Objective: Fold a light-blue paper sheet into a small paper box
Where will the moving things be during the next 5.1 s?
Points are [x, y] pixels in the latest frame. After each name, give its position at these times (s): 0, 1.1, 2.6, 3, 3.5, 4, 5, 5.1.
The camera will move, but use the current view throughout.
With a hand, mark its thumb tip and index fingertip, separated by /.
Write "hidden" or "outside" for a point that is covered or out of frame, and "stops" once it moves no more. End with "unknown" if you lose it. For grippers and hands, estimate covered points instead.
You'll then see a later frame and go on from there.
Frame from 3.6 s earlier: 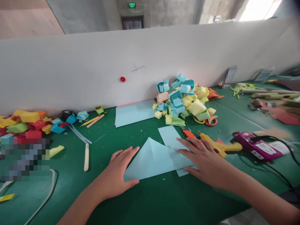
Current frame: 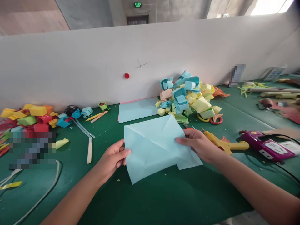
light-blue square paper sheet: [155, 146] [155, 154] [152, 169] [155, 167] [164, 171] [163, 165] [152, 157] [152, 160]
narrow light-blue paper strip: [188, 160] [188, 160] hidden [193, 178] stops
left hand: [131, 149]/[134, 141] [124, 147]/[127, 138] [126, 146]/[126, 147] [129, 159]/[135, 151] [142, 182]/[148, 173] [149, 192]/[156, 158] [136, 152]/[135, 139] [137, 151]/[135, 140]
right hand: [175, 139]/[173, 139] [177, 142]/[184, 148] unknown

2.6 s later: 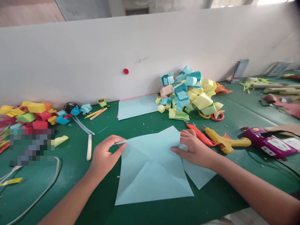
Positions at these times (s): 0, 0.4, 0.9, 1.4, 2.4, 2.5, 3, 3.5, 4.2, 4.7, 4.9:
light-blue square paper sheet: [151, 166] [154, 163] [164, 167] [163, 162] [152, 154] [152, 157] [149, 161] [150, 164] [153, 160] [151, 159] [149, 151]
left hand: [125, 143]/[125, 143] [128, 156]/[134, 148] [142, 179]/[148, 169] [149, 188]/[155, 155] [136, 149]/[134, 136] [136, 148]/[135, 136] [142, 163]/[142, 139] [129, 156]/[146, 141] [133, 171]/[155, 164] [144, 179]/[152, 168] [138, 167]/[147, 160]

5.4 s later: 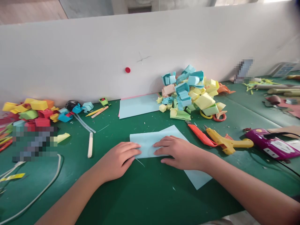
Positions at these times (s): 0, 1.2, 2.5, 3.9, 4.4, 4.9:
left hand: [132, 156]/[141, 154] [126, 151]/[135, 154] [126, 151]/[135, 154] [128, 152]/[135, 156] [133, 154]/[139, 153] [132, 154]/[139, 154]
right hand: [162, 161]/[155, 156] [163, 161]/[156, 157] [163, 159]/[156, 158] [176, 144]/[163, 149] [174, 143]/[164, 147] [174, 143]/[164, 149]

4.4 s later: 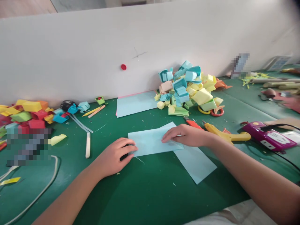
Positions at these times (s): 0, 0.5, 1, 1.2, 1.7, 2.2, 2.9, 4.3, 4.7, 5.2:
light-blue square paper sheet: [153, 141] [153, 141] [152, 142] [150, 142] [150, 143] [150, 143] [154, 141] [149, 144] [148, 141] [155, 125]
left hand: [132, 153]/[138, 151] [131, 153]/[137, 152] [135, 149]/[138, 149] [136, 147]/[142, 141] [136, 151]/[146, 143] [137, 151]/[146, 142] [133, 148]/[140, 142] [133, 146]/[138, 132] [120, 127]/[127, 123] [122, 136]/[132, 121]
right hand: [172, 139]/[163, 144] [173, 140]/[163, 145] [167, 145]/[159, 149] [161, 142]/[152, 137] [156, 142]/[149, 134] [156, 139]/[149, 130] [173, 129]/[170, 131] [158, 155]/[149, 137] [159, 138]/[155, 140] [163, 122]/[162, 124]

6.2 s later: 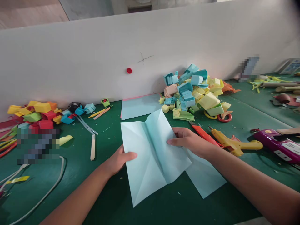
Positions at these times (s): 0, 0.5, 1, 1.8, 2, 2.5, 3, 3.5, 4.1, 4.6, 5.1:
light-blue square paper sheet: [153, 153] [154, 146] [157, 149] [158, 148] [157, 145] [156, 148] [155, 145] [152, 140] [153, 143] stops
left hand: [138, 152]/[141, 146] [139, 141]/[138, 140] [129, 142]/[130, 146] [148, 162]/[156, 151] [147, 157]/[154, 147] [144, 152]/[151, 148] [158, 161]/[155, 150] [144, 148]/[152, 142] [149, 153]/[152, 152] [141, 151]/[145, 151] [128, 140]/[137, 140]
right hand: [167, 141]/[165, 139] [173, 135]/[174, 137] [174, 137]/[167, 135] [179, 136]/[168, 137] [174, 132]/[168, 134] [170, 135]/[167, 134] [169, 134]/[168, 133] [173, 125]/[167, 134] [167, 165]/[158, 155] [168, 164]/[160, 157] [167, 158]/[160, 158]

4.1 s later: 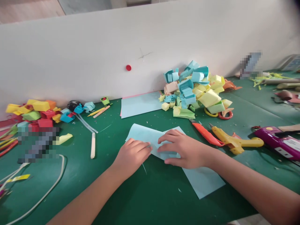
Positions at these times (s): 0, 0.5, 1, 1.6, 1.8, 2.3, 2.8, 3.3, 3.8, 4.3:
left hand: [149, 151]/[153, 150] [141, 149]/[145, 149] [127, 138]/[137, 138] [125, 138]/[136, 140] [126, 138]/[136, 140] [127, 139]/[136, 141] [128, 139]/[136, 141] [129, 139]/[137, 141] [136, 143]/[145, 144] [142, 144]/[151, 142]
right hand: [167, 163]/[158, 153] [168, 162]/[160, 155] [167, 155]/[160, 156] [168, 155]/[162, 156] [168, 155]/[161, 155] [169, 154]/[161, 154] [169, 154]/[162, 155] [169, 154]/[163, 156] [169, 156]/[164, 158] [169, 155]/[164, 158]

